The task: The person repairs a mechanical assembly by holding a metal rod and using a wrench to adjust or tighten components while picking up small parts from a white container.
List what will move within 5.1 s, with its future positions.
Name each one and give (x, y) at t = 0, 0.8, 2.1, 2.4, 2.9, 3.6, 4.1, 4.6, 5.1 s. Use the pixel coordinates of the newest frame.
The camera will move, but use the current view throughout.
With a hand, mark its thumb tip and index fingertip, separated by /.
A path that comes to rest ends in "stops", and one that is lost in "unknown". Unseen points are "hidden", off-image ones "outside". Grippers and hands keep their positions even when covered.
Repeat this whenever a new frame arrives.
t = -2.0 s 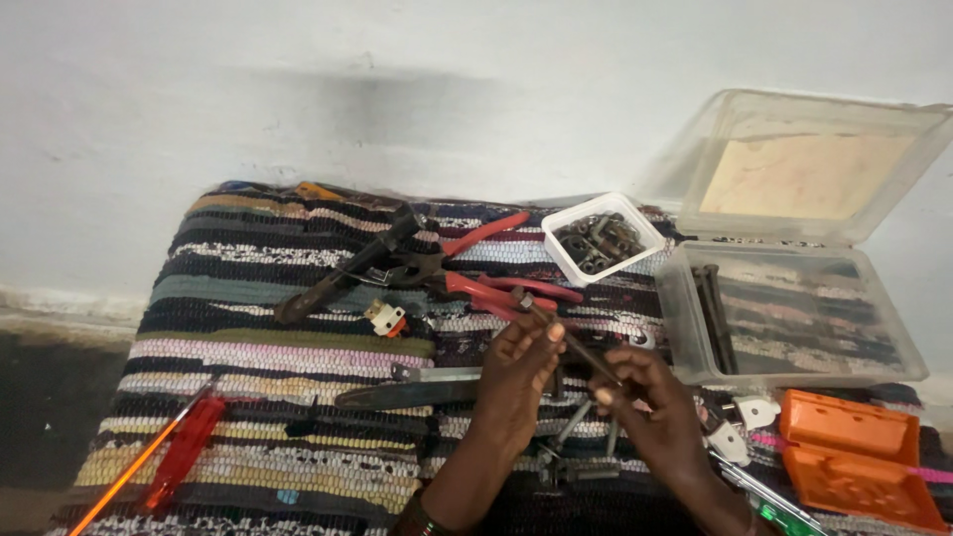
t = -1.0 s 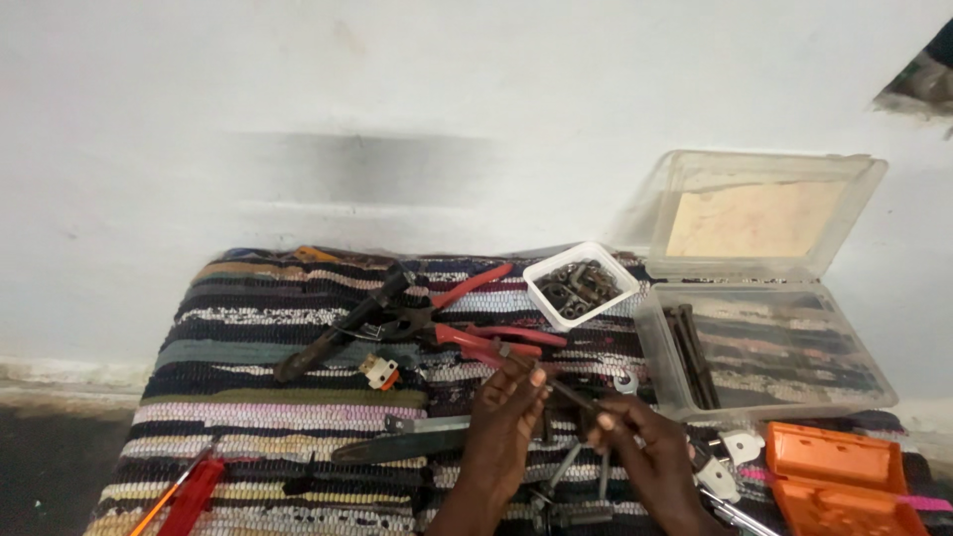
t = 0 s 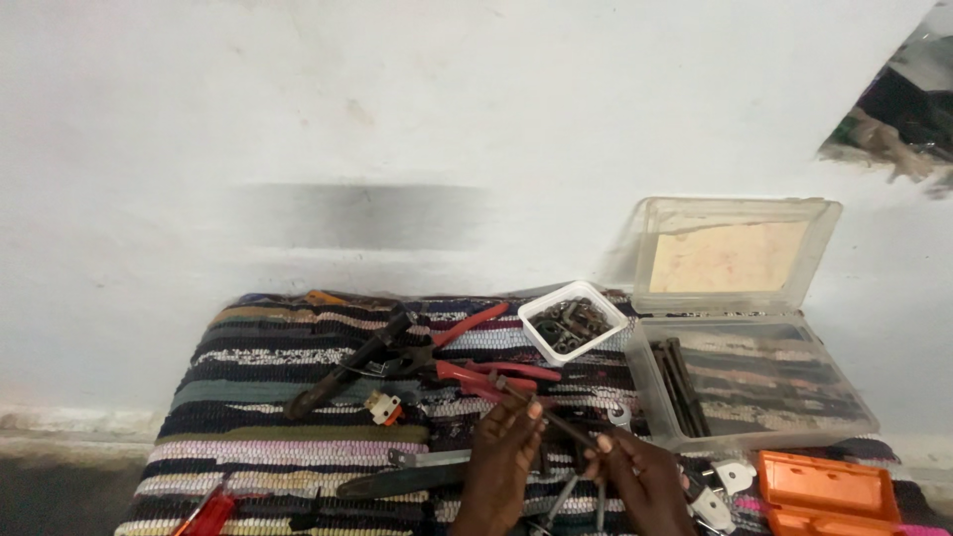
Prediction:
left hand: (533, 404)/(531, 401) (533, 403)/(533, 399) (529, 409)/(525, 403) (533, 412)/(527, 409) (529, 410)/(526, 405) (523, 409)/(517, 405) (520, 407)/(513, 408) (529, 411)/(523, 408) (543, 415)/(538, 415)
right hand: (605, 441)/(595, 451) (592, 444)/(591, 433) (594, 441)/(586, 422) (591, 436)/(578, 442) (585, 445)/(582, 428) (586, 444)/(582, 429) (586, 436)/(568, 461) (581, 434)/(574, 435) (576, 448)/(579, 428)

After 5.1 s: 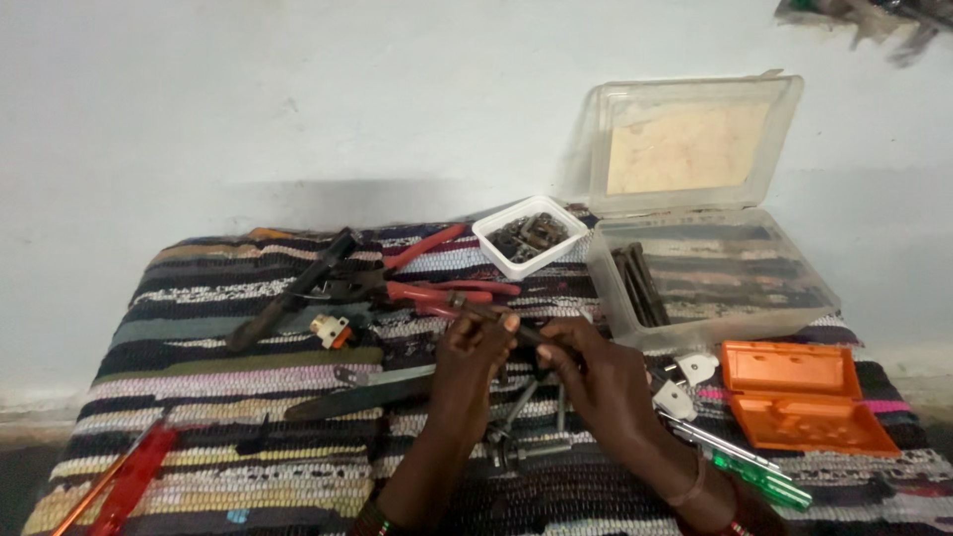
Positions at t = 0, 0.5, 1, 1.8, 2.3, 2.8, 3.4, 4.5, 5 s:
right hand: (545, 350)/(549, 332) (535, 362)/(535, 337) (544, 351)/(538, 331) (529, 373)/(531, 347) (536, 374)/(540, 347) (545, 362)/(538, 347) (546, 367)/(547, 349) (549, 356)/(549, 346) (542, 360)/(544, 348)

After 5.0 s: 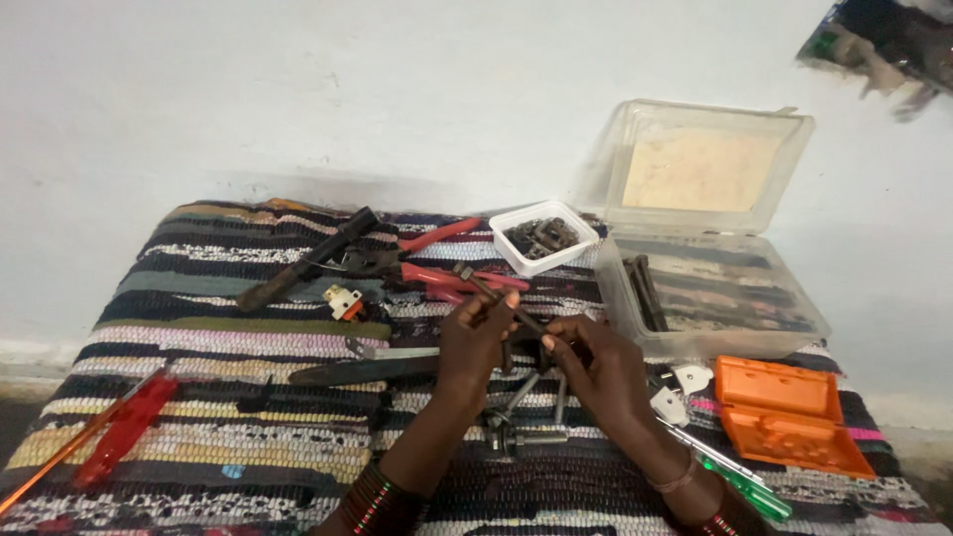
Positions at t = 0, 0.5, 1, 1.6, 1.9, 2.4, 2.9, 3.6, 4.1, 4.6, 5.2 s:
left hand: (513, 297)/(517, 305) (513, 299)/(515, 300) (514, 298)/(518, 306) (515, 298)/(517, 313) (513, 297)/(516, 304) (513, 300)/(514, 302) (513, 300)/(516, 308) (515, 300)/(516, 305) (504, 296)/(506, 303) (500, 297)/(505, 310) (491, 302)/(497, 309)
right hand: (548, 340)/(550, 330) (542, 348)/(547, 323) (543, 343)/(543, 316) (551, 333)/(545, 314) (548, 339)/(550, 319) (550, 337)/(547, 323) (549, 338)/(549, 322) (550, 329)/(549, 327) (544, 325)/(549, 313) (551, 320)/(552, 310) (544, 330)/(544, 324)

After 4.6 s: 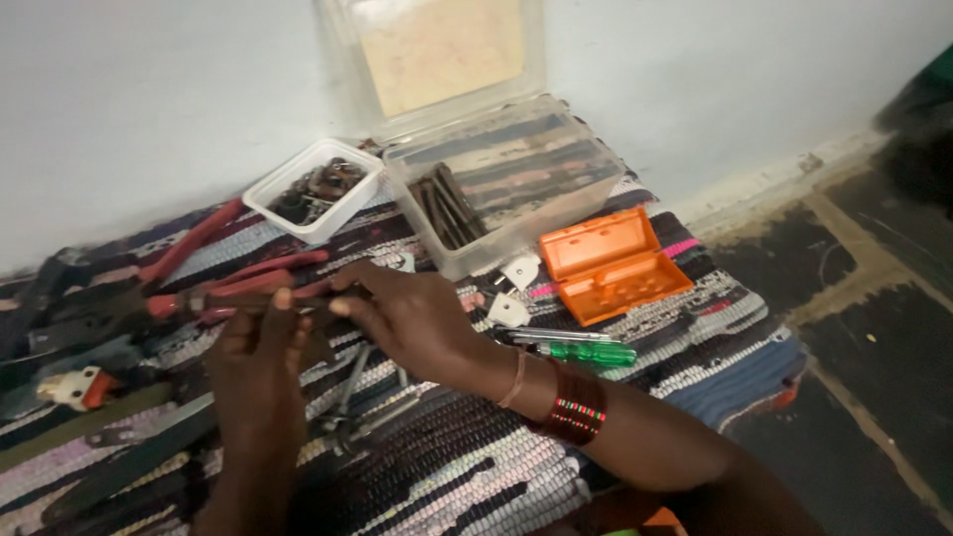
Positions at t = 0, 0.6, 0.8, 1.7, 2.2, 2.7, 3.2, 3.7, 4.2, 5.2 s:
long rusty metal bolt: (272, 302) (275, 311) (277, 309) (280, 297) (284, 304) (285, 306) (294, 308) (286, 306) (286, 309) (307, 305)
left hand: (280, 296)/(299, 306) (274, 306)/(289, 308) (278, 303)/(291, 309) (291, 295)/(306, 293) (295, 296)/(302, 287) (297, 297)/(311, 302) (306, 293)/(322, 302) (301, 296)/(315, 298) (299, 298)/(316, 295) (318, 304)/(337, 278)
right hand: (341, 303)/(343, 290) (343, 316)/(348, 305) (344, 308)/(345, 301) (342, 308)/(343, 293) (343, 316)/(351, 291) (341, 323)/(345, 304) (347, 313)/(347, 305) (342, 313)/(347, 297) (346, 319)/(354, 300) (376, 292)/(367, 332)

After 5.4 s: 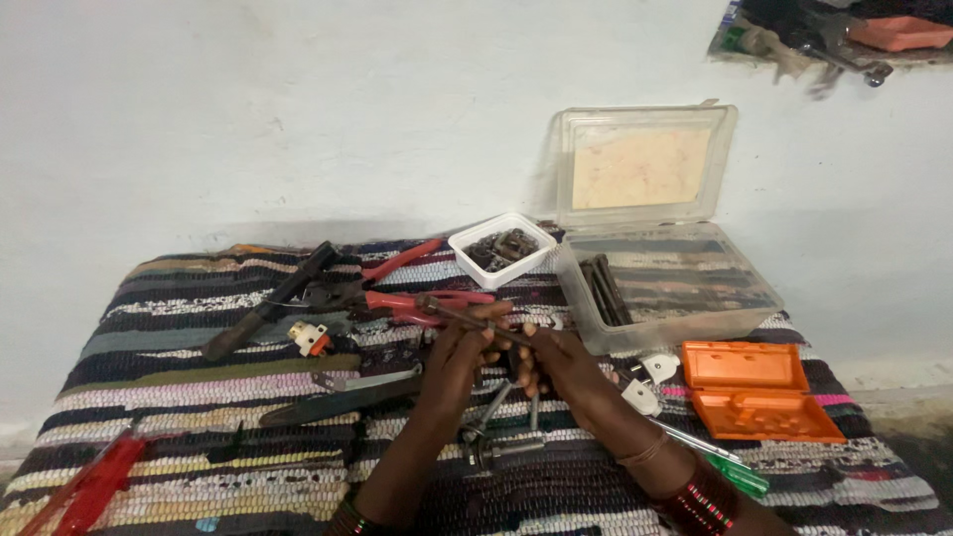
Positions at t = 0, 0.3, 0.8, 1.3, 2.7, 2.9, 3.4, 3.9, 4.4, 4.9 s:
left hand: (486, 324)/(502, 310) (488, 322)/(499, 310) (499, 329)/(510, 307) (504, 338)/(518, 316) stops
right hand: (533, 326)/(522, 365) (530, 328)/(521, 364) (529, 330)/(520, 360) (528, 327)/(516, 357) (533, 327)/(525, 338) (536, 322)/(526, 351) (534, 328)/(523, 336) (539, 325)/(530, 335) (534, 324)/(524, 346) (537, 326)/(525, 342)

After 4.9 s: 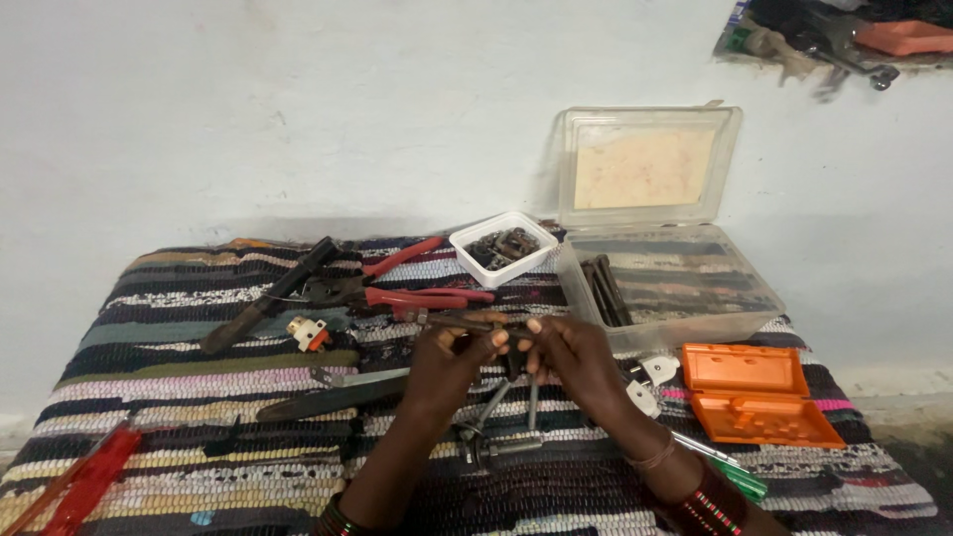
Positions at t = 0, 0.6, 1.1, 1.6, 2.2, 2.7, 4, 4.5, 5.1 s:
left hand: (502, 336)/(501, 320) (503, 340)/(503, 329) (508, 338)/(510, 326) (504, 335)/(508, 325) (508, 333)/(510, 326) (503, 328)/(509, 331) (497, 325)/(502, 326) (501, 333)/(506, 337) (499, 331)/(498, 347)
right hand: (537, 325)/(525, 341) (533, 322)/(520, 347) (533, 323)/(522, 346) (531, 328)/(518, 352) (534, 327)/(519, 343) (531, 331)/(524, 332) (535, 323)/(534, 311) (545, 327)/(535, 325) (535, 328)/(528, 321)

